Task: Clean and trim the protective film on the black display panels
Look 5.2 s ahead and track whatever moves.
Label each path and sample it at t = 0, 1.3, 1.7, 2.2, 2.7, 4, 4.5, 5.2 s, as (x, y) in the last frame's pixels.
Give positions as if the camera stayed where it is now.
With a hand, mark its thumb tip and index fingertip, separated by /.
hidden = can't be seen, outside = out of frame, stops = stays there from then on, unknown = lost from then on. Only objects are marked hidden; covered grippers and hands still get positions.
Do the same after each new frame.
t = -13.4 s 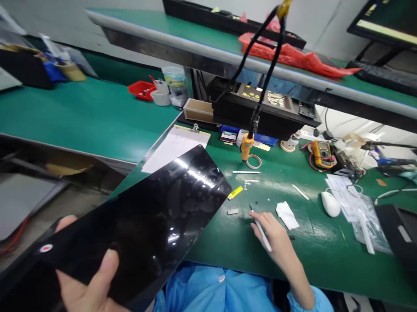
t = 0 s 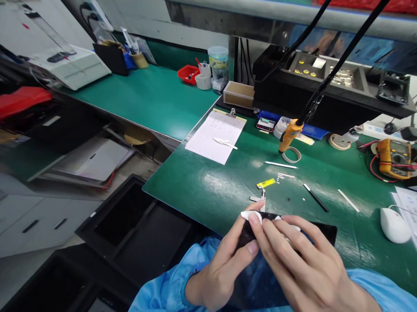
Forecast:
black display panel: (277, 260) (263, 274) (266, 282) (262, 284) (261, 281) (258, 282) (262, 286) (266, 290)
white cleaning cloth: (255, 217) (245, 222) (247, 230) (246, 232) (248, 236) (244, 229) (244, 228) (242, 225)
left hand: (252, 239)/(258, 204) (244, 244)/(253, 206) (246, 251)/(258, 213) (244, 257)/(255, 222) (245, 251)/(257, 219) (243, 251)/(257, 222) (246, 252)/(258, 224) (242, 252)/(255, 223)
right hand: (285, 259)/(247, 235) (277, 265)/(245, 247) (280, 276)/(248, 253) (274, 273)/(245, 248) (270, 272)/(244, 249) (262, 274)/(241, 250) (266, 270)/(240, 250) (263, 264)/(241, 253)

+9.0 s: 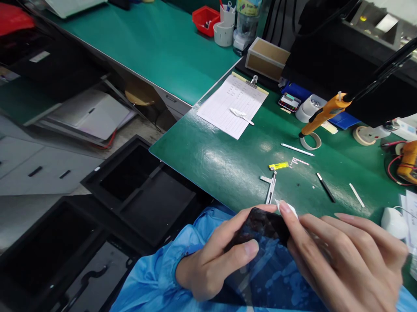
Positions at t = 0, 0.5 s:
black display panel: (274, 264) (268, 256)
left hand: (260, 241)/(277, 200) (252, 227)/(265, 196)
right hand: (299, 232)/(282, 210) (291, 237)/(274, 213)

